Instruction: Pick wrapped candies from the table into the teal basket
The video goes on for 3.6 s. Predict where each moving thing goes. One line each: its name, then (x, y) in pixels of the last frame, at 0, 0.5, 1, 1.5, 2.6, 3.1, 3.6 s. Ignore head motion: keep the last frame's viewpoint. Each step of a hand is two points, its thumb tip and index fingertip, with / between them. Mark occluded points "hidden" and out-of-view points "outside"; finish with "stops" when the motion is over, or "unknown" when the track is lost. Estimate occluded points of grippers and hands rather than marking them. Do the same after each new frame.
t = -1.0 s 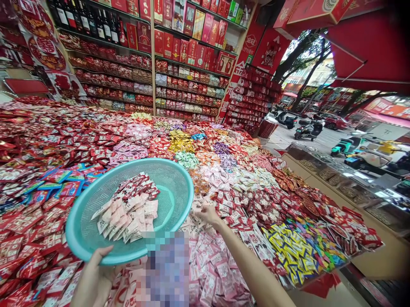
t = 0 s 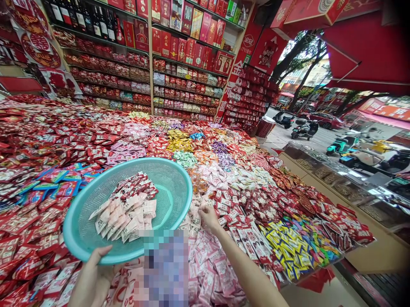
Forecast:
pale pink candy packet: (199, 212) (205, 199) (137, 215) (121, 233) (120, 235) (122, 233) (119, 234)
pale pink candy packet: hidden hidden hidden hidden (197, 207) (136, 201) (130, 203)
left hand: (115, 244)/(113, 233) (113, 246)/(114, 236) (113, 246)/(113, 238) (113, 246)/(109, 246) (114, 248)/(113, 241) (116, 247)/(112, 244) (115, 248)/(110, 248)
right hand: (198, 209)/(199, 212) (207, 197)/(210, 193) (141, 227)/(135, 210) (128, 228)/(131, 211) (197, 208)/(201, 208) (148, 209)/(146, 206) (132, 215)/(131, 215)

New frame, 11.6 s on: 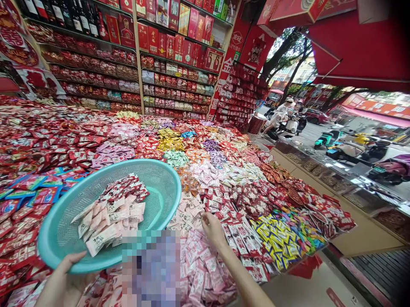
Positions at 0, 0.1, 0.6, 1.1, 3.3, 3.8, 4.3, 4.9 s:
teal plastic basket: (110, 216) (111, 217) (113, 217) hidden hidden hidden (148, 210) (157, 218)
pale pink candy packet: hidden hidden (192, 206) (191, 210) (132, 212) (150, 210) (164, 209) (169, 217)
right hand: (202, 220)/(200, 220) (205, 215)/(197, 211) (197, 212)/(193, 211) (194, 214)/(193, 206) (140, 211)/(140, 206) (227, 237)/(225, 234) (214, 275)/(218, 257) (214, 269)/(220, 248)

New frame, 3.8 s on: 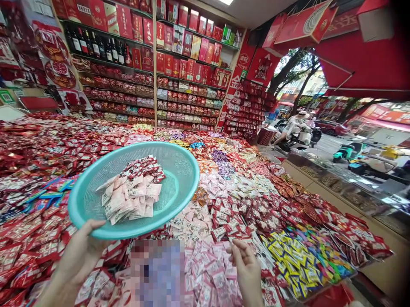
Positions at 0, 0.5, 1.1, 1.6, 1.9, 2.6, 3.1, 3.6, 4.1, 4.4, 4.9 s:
teal plastic basket: hidden (160, 211) (167, 220) stops
pale pink candy packet: (162, 211) (174, 211) (178, 220) stops
small pink wrapped candy: hidden hidden (231, 273) (216, 239) (208, 234) (203, 237) (195, 203) (188, 203) stops
right hand: (234, 244)/(233, 242) (221, 287)/(226, 269) (222, 280)/(228, 259) (223, 242)/(224, 243) (216, 237)/(215, 232) (207, 238)/(209, 229) (198, 205)/(198, 199) (188, 201)/(188, 201) (198, 202)/(194, 198) (222, 257)/(222, 254) (221, 258)/(224, 267)

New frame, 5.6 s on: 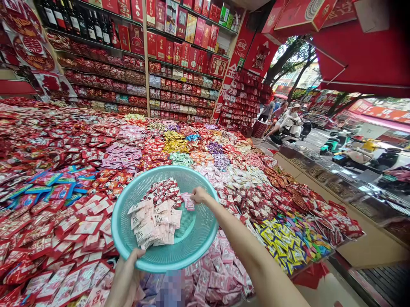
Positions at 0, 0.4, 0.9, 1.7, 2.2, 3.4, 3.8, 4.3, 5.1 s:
small pink wrapped candy: hidden hidden hidden (218, 263) (218, 261) (225, 236) (219, 231) (191, 199) (189, 199)
right hand: (191, 200)/(192, 199) (187, 193)/(187, 192) (208, 198)/(206, 193) (222, 266)/(223, 261) (222, 266)/(222, 264) (230, 233)/(229, 233) (220, 227)/(217, 222) (194, 201)/(198, 202) (196, 200)/(192, 198)

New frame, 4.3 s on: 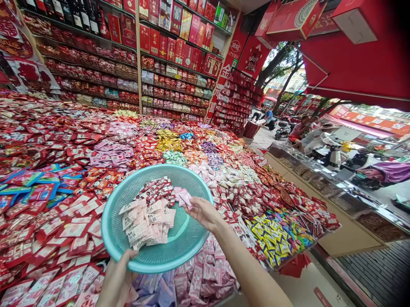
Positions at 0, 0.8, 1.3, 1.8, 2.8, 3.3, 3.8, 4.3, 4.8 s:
small pink wrapped candy: (185, 198) (182, 198) (184, 198) (184, 198) (183, 198) (182, 201) (182, 204) (183, 208) (183, 211)
small pink wrapped candy: hidden hidden hidden (211, 269) (221, 219) (179, 191) (177, 191) (180, 200) (180, 201)
right hand: (189, 200)/(193, 201) (190, 199)/(186, 197) (212, 211)/(210, 209) (219, 282)/(211, 269) (222, 218)/(220, 209) (182, 189)/(181, 183) (179, 198)/(174, 189) (186, 213)/(183, 199) (186, 215)/(182, 201)

